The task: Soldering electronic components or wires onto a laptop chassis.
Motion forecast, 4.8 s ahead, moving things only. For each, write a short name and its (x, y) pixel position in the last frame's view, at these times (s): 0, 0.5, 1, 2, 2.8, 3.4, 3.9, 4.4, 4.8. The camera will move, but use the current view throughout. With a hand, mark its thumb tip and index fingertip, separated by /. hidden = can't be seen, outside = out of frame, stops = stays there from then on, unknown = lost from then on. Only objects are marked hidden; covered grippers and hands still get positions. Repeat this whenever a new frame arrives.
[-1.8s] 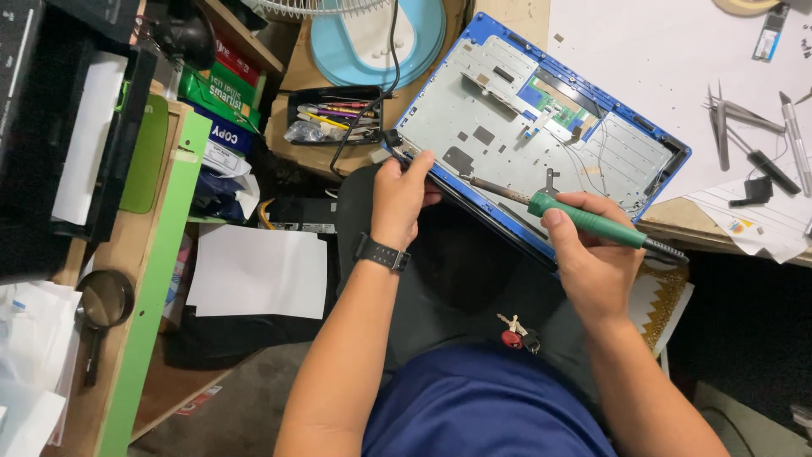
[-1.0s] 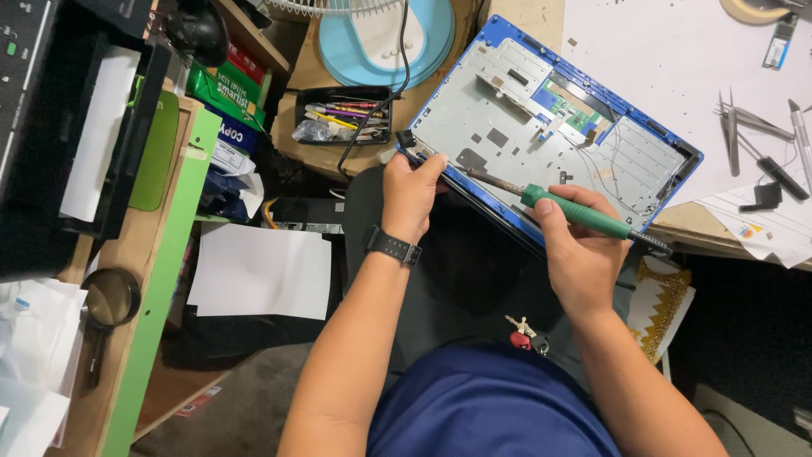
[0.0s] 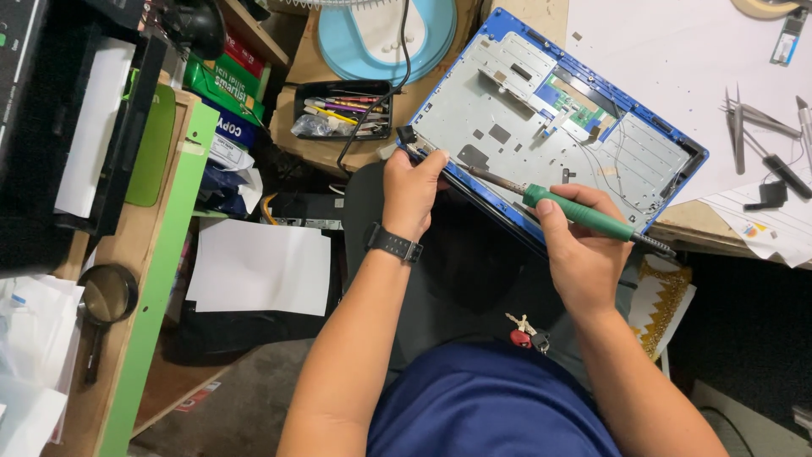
blue laptop chassis: (552, 135) (552, 134) (550, 143) (550, 144) (550, 139) (569, 146) (542, 161) (561, 223) (552, 196)
green-handled soldering iron: (558, 206) (559, 205) (582, 221) (590, 214) (587, 202) (577, 187) (641, 217) (714, 259) (796, 316)
left hand: (444, 151)/(441, 141) (444, 151)/(441, 141) (443, 159)/(440, 148) (446, 162)/(437, 144) (444, 151)/(437, 138) (416, 131)/(421, 129) (453, 116)/(456, 114) (478, 219)/(501, 193) (474, 244)/(484, 212)
right hand: (545, 203)/(556, 191) (544, 206)/(556, 192) (574, 219)/(585, 204) (578, 214)/(591, 198) (576, 203)/(587, 188) (570, 189)/(584, 172) (633, 217)/(646, 198) (711, 261)/(726, 242) (796, 315)/outside

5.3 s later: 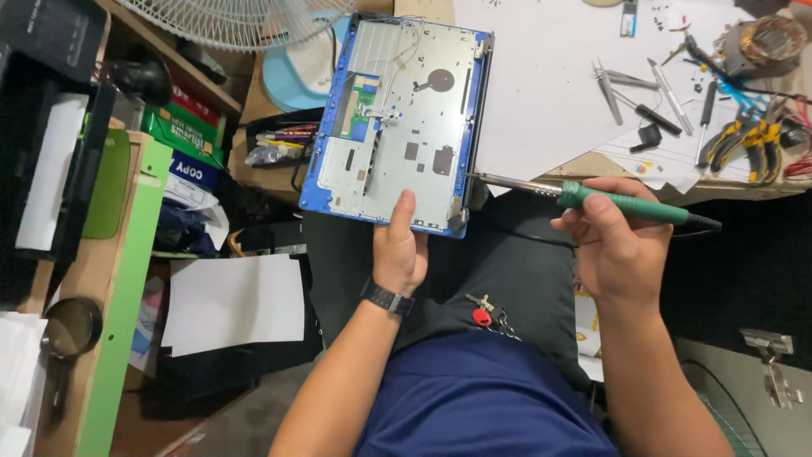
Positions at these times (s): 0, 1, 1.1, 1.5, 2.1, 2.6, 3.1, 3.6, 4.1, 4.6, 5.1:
blue laptop chassis: (400, 122) (434, 111) (437, 111) (435, 113) (437, 111) (445, 110) stops
green-handled soldering iron: (591, 199) (600, 290) (591, 294) (586, 296) (569, 300) (568, 296) (565, 291) (569, 294) stops
left hand: (406, 196)/(406, 173) (486, 208)/(491, 204) (488, 208)/(492, 202) (489, 208)/(490, 200) (497, 209)/(492, 199) (508, 204)/(502, 191) stops
right hand: (593, 198)/(594, 183) (595, 287)/(612, 277) (582, 291)/(601, 279) (573, 293)/(593, 281) (555, 297)/(578, 287) (552, 291)/(573, 283) (552, 290)/(570, 281) (554, 289)/(573, 281) stops

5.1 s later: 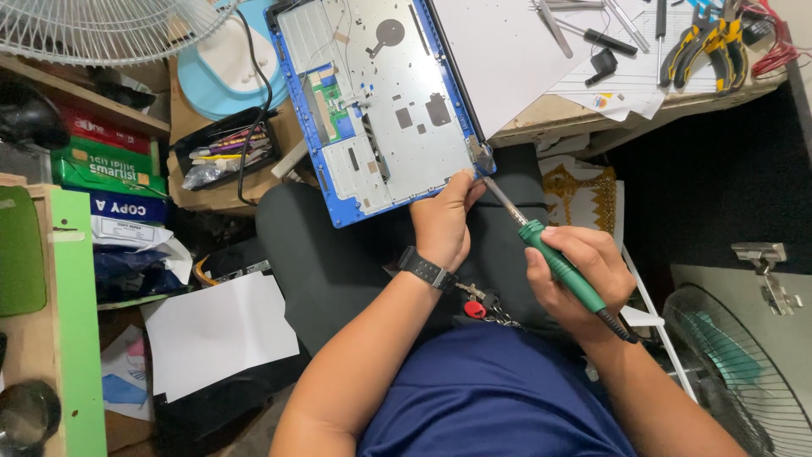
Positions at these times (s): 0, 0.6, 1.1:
green-handled soldering iron: (548, 250) (576, 255) (608, 244)
right hand: (532, 249)/(550, 235) (555, 251)/(576, 236) (593, 245)/(622, 230)

